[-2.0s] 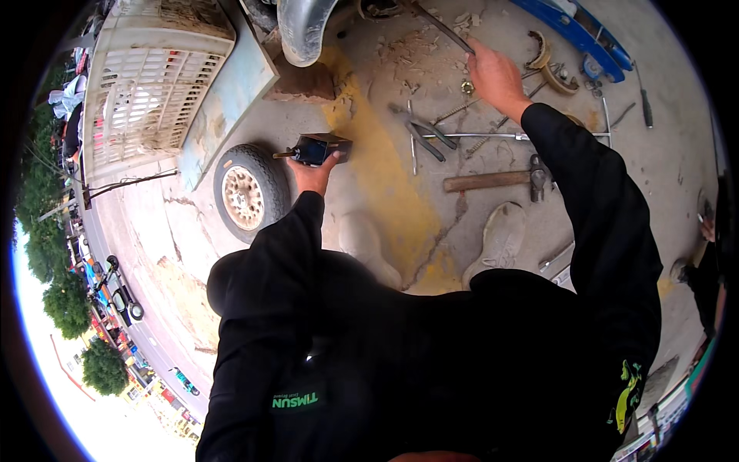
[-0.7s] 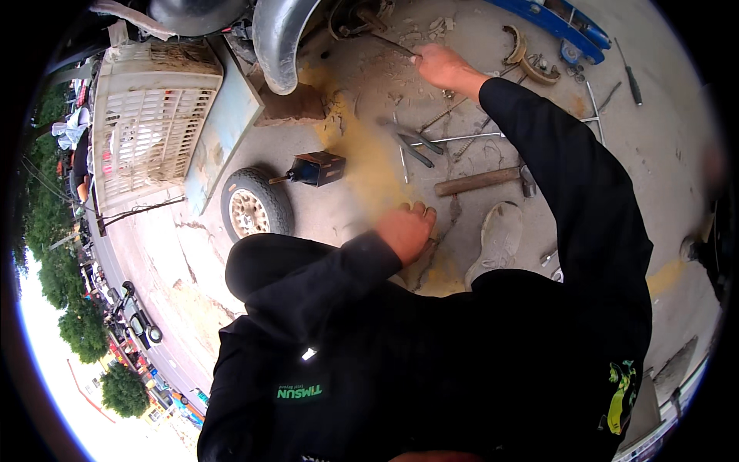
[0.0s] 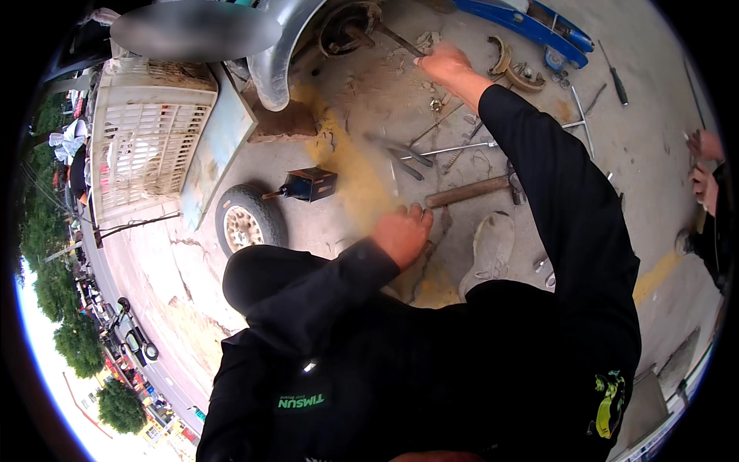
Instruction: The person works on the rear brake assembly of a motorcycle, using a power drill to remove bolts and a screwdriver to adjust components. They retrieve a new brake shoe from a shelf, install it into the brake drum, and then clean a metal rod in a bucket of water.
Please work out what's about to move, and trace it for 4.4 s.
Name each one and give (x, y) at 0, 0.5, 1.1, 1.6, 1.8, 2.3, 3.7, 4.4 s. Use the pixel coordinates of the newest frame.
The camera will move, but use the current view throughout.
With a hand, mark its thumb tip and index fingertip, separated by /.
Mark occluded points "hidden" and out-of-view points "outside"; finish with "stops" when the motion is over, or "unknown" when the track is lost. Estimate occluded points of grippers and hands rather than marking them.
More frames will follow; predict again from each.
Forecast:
flat metal pry bar: (418, 53) (432, 37) (356, 49) (382, 55) (386, 52) (373, 74) (397, 87) (362, 82)
left hand: (423, 241)/(422, 221) (430, 252)/(431, 234) (424, 255)/(423, 233) (419, 261)/(421, 241) (422, 253)/(423, 238) (438, 256)/(443, 242) (433, 237)/(435, 231) (425, 249)/(427, 240)
right hand: (423, 61)/(430, 61) (431, 41)/(441, 46) (366, 60)/(372, 56) (388, 53)/(393, 60) (385, 54)/(388, 60) (381, 88)/(387, 89) (393, 82)/(392, 77) (359, 87)/(363, 94)

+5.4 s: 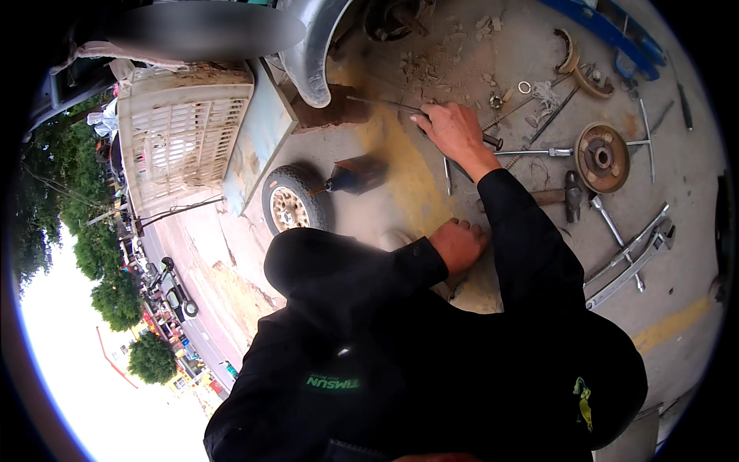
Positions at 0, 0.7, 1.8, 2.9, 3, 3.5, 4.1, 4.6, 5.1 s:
flat metal pry bar: (418, 111) (415, 97) (420, 81) (479, 72) (456, 84) (399, 117) (404, 98) (427, 118) (415, 115)
right hand: (419, 107)/(431, 106) (414, 98)/(427, 97) (414, 72)/(428, 87) (482, 55)/(465, 66) (461, 63)/(452, 76) (399, 113)/(402, 124) (403, 100)/(405, 116) (429, 121)/(439, 119) (421, 112)/(424, 117)

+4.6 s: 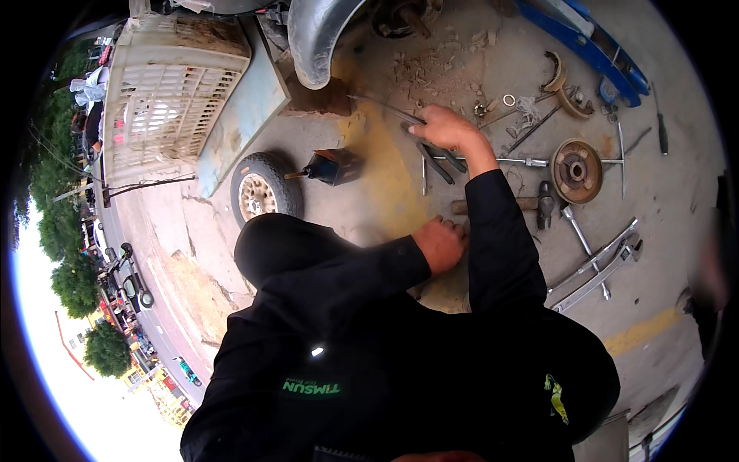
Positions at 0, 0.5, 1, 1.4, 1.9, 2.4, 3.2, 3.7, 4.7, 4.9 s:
flat metal pry bar: (413, 118) (401, 112) (399, 111) (423, 81) (392, 127) stops
left hand: (452, 250)/(454, 242) (450, 249)/(453, 241) (449, 248)/(451, 240) (452, 248)/(455, 240) (454, 250)/(454, 240) (439, 261)/(443, 250) (444, 250)/(443, 244) (436, 255)/(433, 250) (441, 251)/(438, 244) (442, 254)/(440, 248)
right hand: (415, 121)/(424, 121) (411, 110)/(412, 116) (403, 121)/(404, 128) (421, 99)/(420, 93) (410, 58)/(417, 60) (389, 26)/(392, 29) (396, 26)/(389, 31) (387, 26)/(378, 34) (398, 29)/(397, 34) (388, 50)/(382, 65)

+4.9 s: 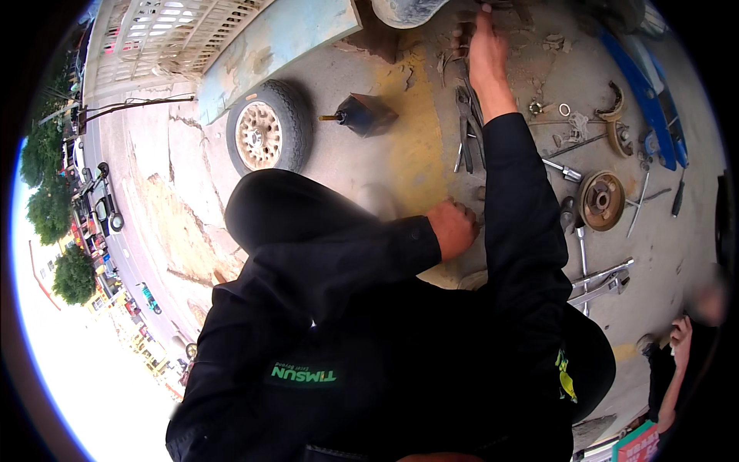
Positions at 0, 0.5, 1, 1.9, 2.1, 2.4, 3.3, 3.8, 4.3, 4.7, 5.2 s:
blue oil bottle in cardboard box: (365, 115) (364, 103) (564, 116) (558, 55) (575, 65) (568, 60) (568, 62) (567, 63) (566, 65) (555, 89) (593, 123)
left hand: (461, 239)/(459, 231) (434, 258)/(435, 255) (496, 194)/(486, 185) outside outside outside outside outside outside outside/(499, 1) (507, 10)/outside
right hand: (472, 15)/(456, 26) (364, 124)/(375, 85) (570, 141)/(565, 86) (564, 64)/(555, 19) (580, 69)/(578, 33) (572, 61)/(564, 23) (554, 52)/(557, 18) (557, 51)/(558, 21) (548, 54)/(552, 20) (549, 84)/(572, 57) (583, 134)/(612, 107)

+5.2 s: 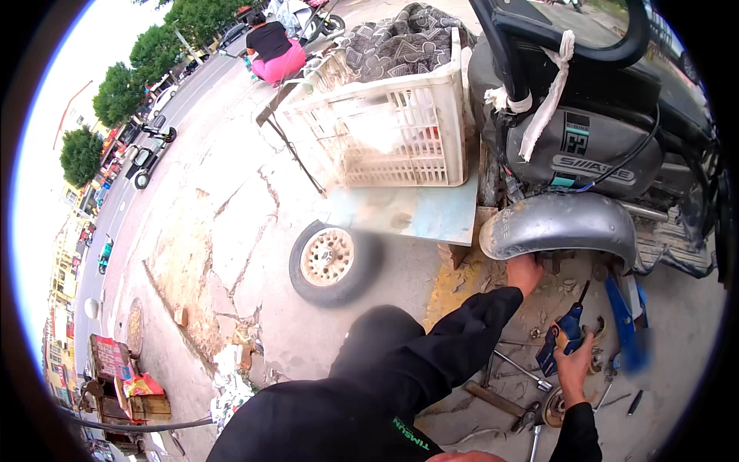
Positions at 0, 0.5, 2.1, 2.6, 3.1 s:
blue oil bottle in cardboard box: (563, 337) (541, 341) (536, 347) stops
left hand: (531, 252)/(526, 239) (510, 236)/(513, 233) (523, 235)/(511, 240) (508, 228)/(513, 229) (515, 231)/(514, 234)
right hand: (555, 346)/(582, 325) (533, 351)/(553, 329) (536, 361)/(557, 338) (533, 359)/(554, 340) (528, 362)/(549, 343)

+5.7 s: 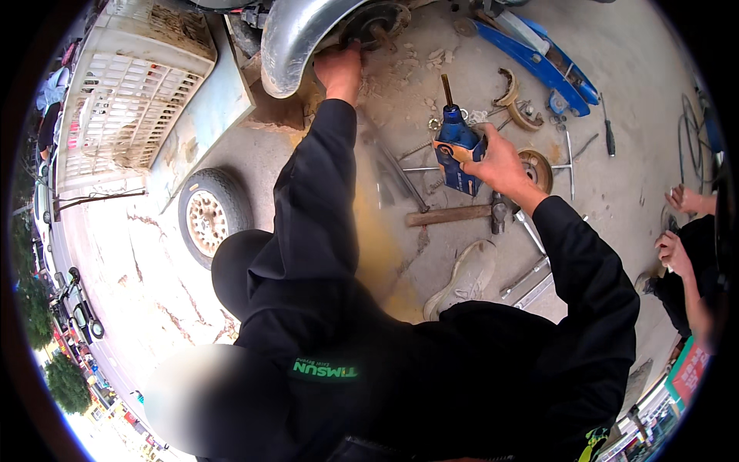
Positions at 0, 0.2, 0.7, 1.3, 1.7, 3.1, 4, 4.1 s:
left hand: (350, 41)/(357, 41) (354, 38)/(356, 37) (355, 41)/(354, 45) (353, 69)/(380, 68) (367, 45)/(352, 52) (355, 45)/(358, 40) (352, 36)/(355, 51) (355, 37)/(349, 54)

